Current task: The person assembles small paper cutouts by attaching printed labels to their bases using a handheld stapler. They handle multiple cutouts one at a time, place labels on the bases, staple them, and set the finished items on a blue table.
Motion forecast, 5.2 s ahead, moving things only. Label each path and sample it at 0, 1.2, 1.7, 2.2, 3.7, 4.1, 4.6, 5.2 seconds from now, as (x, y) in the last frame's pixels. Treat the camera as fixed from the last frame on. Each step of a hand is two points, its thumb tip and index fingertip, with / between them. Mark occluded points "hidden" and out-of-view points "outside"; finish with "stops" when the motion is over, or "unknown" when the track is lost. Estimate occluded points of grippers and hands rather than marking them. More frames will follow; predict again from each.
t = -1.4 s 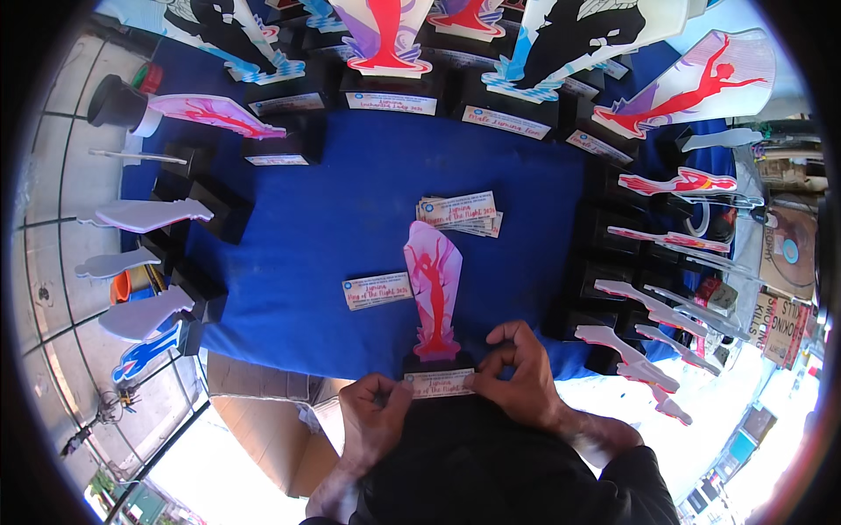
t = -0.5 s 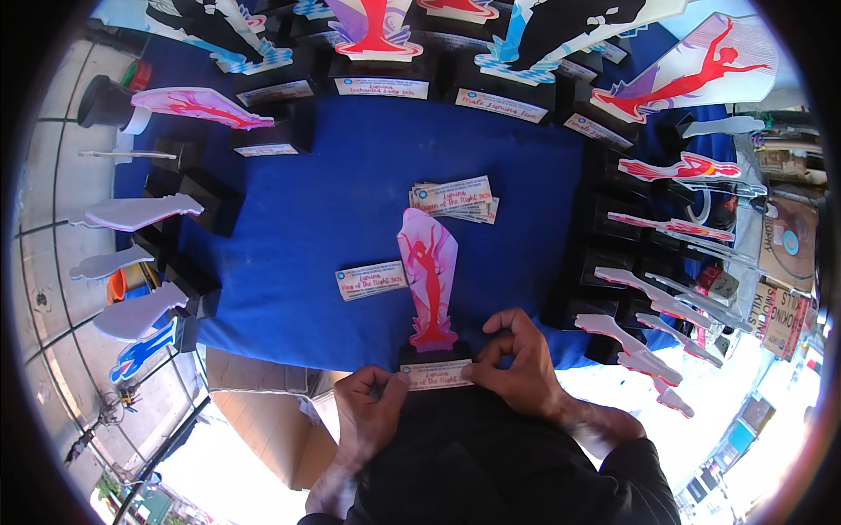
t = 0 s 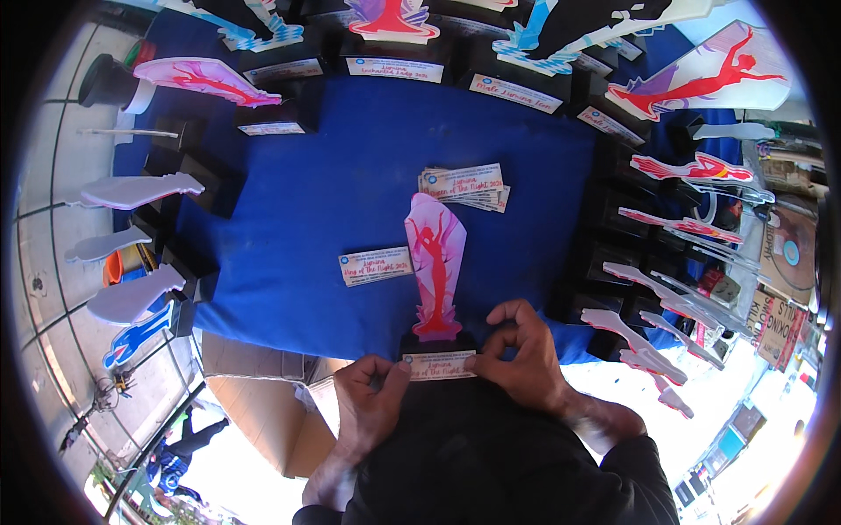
pink dancer cutout: (435, 264) (435, 263) (427, 265) (371, 325) (379, 34) (340, 44) stops
black trophy base with label: (438, 353) (438, 352) (437, 347) (455, 368) (388, 89) (370, 103) stops
white printed label: (438, 366) (438, 365) (438, 356) (457, 375) (377, 109) (363, 120) stops
thin stack of printed labels: (376, 265) (376, 265) (376, 265) (376, 265) (376, 265) (376, 265) (382, 258) (390, 255)
left hand: (404, 363)/(399, 381) (404, 360)/(397, 381) (399, 350)/(380, 356) (426, 347)/(433, 341) (289, 380)/(282, 367) (275, 377)/(264, 388) (232, 255)/(189, 233) (201, 189)/(171, 181)
right hand: (472, 364)/(494, 323) (470, 363)/(492, 322) (471, 350)/(482, 331) (455, 371)/(479, 332) (397, 89)/(414, 48) (416, 101)/(437, 60) (403, 250)/(404, 227) (423, 222)/(417, 217)

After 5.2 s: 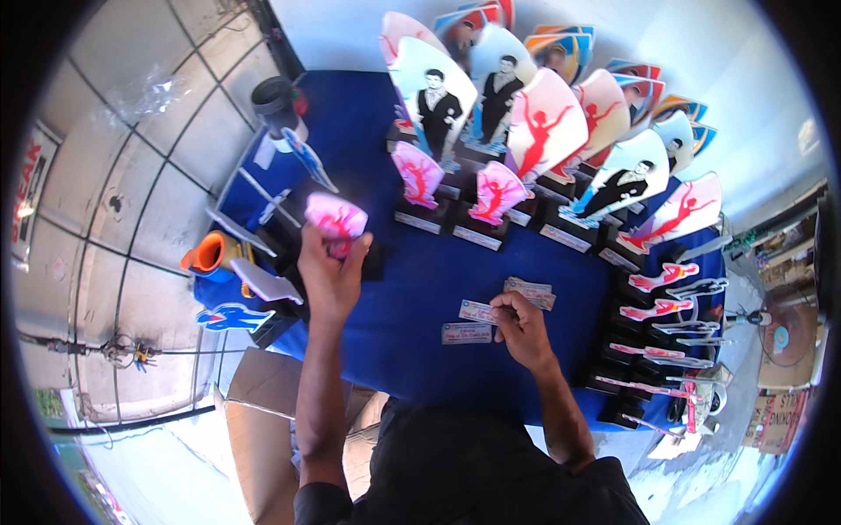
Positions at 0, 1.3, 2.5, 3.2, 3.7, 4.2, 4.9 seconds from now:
pink dancer trophy on black base: (338, 227) (417, 329) stops
thin stack of printed labels: (467, 333) hidden hidden hidden (477, 333) (477, 333) (411, 266)
white printed label: (478, 312) (469, 356) (467, 364) (467, 358) hidden hidden hidden
left hand: (363, 238)/(339, 220) (468, 343)/(478, 328) (469, 346)/(480, 333) (465, 343)/(471, 331) (468, 321)/(470, 312) (459, 332)/(467, 317) (407, 281)/(402, 271)
right hand: (495, 314)/(491, 310) (488, 348)/(488, 327) (490, 359)/(483, 336) (494, 353)/(492, 329) (543, 297)/(553, 283) (541, 295)/(558, 275) (538, 297)/(551, 279)

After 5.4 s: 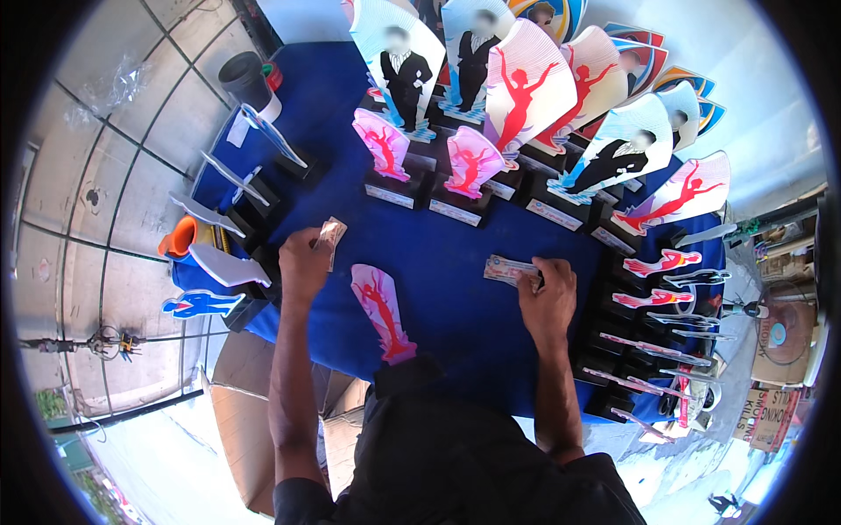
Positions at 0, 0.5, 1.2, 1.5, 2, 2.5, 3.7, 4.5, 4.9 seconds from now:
pink dancer cutout: (472, 161) (472, 161) (532, 225) (541, 258) (577, 308) (570, 308) (517, 281) hidden hidden
black trophy base with label: (460, 203) (460, 203) (473, 321) (471, 352) (476, 404) (464, 407) (461, 366) hidden hidden
white printed label: (455, 213) (455, 213) (477, 330) (472, 360) (474, 413) (467, 417) hidden hidden hidden
left hand: (326, 242)/(322, 234) (327, 245)/(320, 229) (476, 340)/(442, 281) (477, 363)/(456, 306) (478, 407)/(484, 359) (472, 407)/(475, 371) (471, 394)/(495, 376) (343, 477)/(338, 451) outside/(362, 515)
right hand: (524, 277)/(536, 261) (499, 240)/(512, 220) (509, 251)/(496, 242) (521, 296)/(484, 280) (560, 342)/(543, 347) (554, 336)/(535, 344) (518, 284)/(481, 286) (368, 422)/(369, 390) (400, 452)/(422, 445)

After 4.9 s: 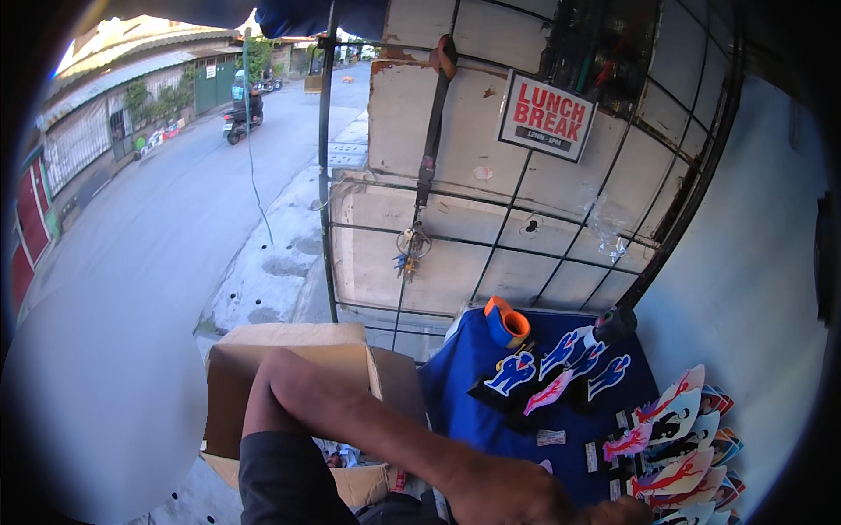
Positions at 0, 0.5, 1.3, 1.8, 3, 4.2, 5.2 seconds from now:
pink dancer cutout: hidden (615, 487) (601, 513) outside outside outside outside
black trophy base with label: hidden hidden (579, 468) (572, 469) (577, 486) (578, 493) (578, 493)
left hand: outside (502, 508)/(525, 497) (563, 488)/(583, 486) (550, 487)/(578, 461) (573, 503)/(589, 463) (557, 465)/(569, 449) (555, 436)/(563, 422)
right hand: outside (632, 483)/(652, 475) (610, 494)/(629, 484) (579, 510)/(597, 504) outside outside unknown

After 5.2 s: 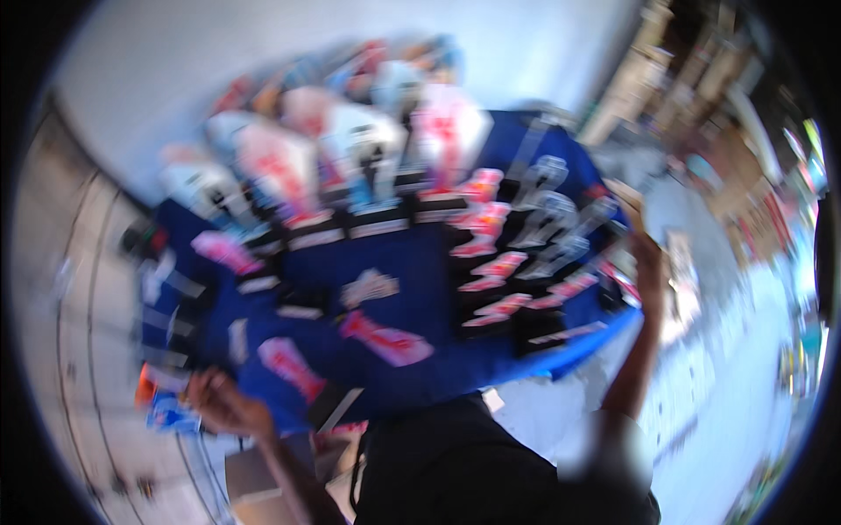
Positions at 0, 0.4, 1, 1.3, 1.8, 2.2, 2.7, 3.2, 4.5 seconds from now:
blue suit figure cutout: (173, 415) (173, 415) (173, 415) (173, 415) (223, 401) (242, 405) (280, 409) (246, 405) hidden
plain black trophy base: (211, 419) (211, 419) (211, 419) (212, 407) (231, 446) (291, 494) (289, 479) (274, 473) hidden
left hand: (215, 378)/(197, 374) (215, 411)/(194, 424) (215, 388)/(190, 405) (206, 390)/(188, 420) (243, 437)/(208, 422) (308, 496)/(277, 470) (309, 518)/(288, 507) (294, 520)/(261, 481) (307, 490)/(292, 466)
right hand: (639, 249)/(638, 236) (665, 254)/(659, 248) (568, 257)/(560, 248) (503, 259)/(488, 258) (340, 445)/(319, 435) (310, 475)/(279, 449) (293, 487)/(293, 474) (295, 486)/(301, 472) (297, 421)/(284, 401)

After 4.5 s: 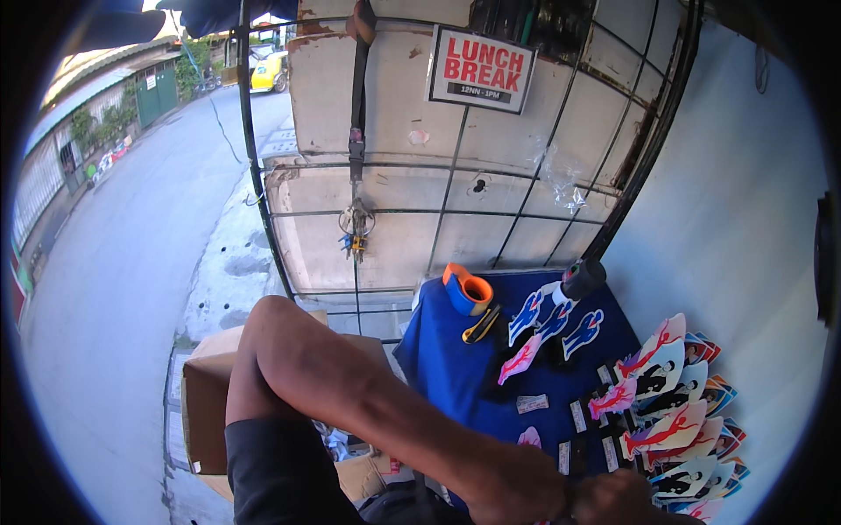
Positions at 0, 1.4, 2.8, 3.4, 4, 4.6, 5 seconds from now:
pink dancer cutout: (544, 517) (544, 517) (544, 517) (544, 517) (544, 517) (542, 517) (536, 483)
blue suit figure cutout: hidden (639, 429) (609, 453) (618, 450) (604, 446) stops
plain black trophy base: hidden (492, 434) (474, 421) (475, 423) (471, 421) (478, 429) (475, 464)
left hand: outside/(530, 514) (465, 451)/(492, 435) (469, 432)/(472, 404) (468, 435)/(472, 404) (471, 434)/(463, 404) (480, 448)/(468, 412) (471, 495)/(492, 415)
right hand: (557, 508)/(570, 497) (626, 448)/(651, 429) (574, 457)/(575, 456) (576, 457)/(573, 457) (566, 512)/(578, 513) outside/(551, 512) (521, 504)/(538, 466)

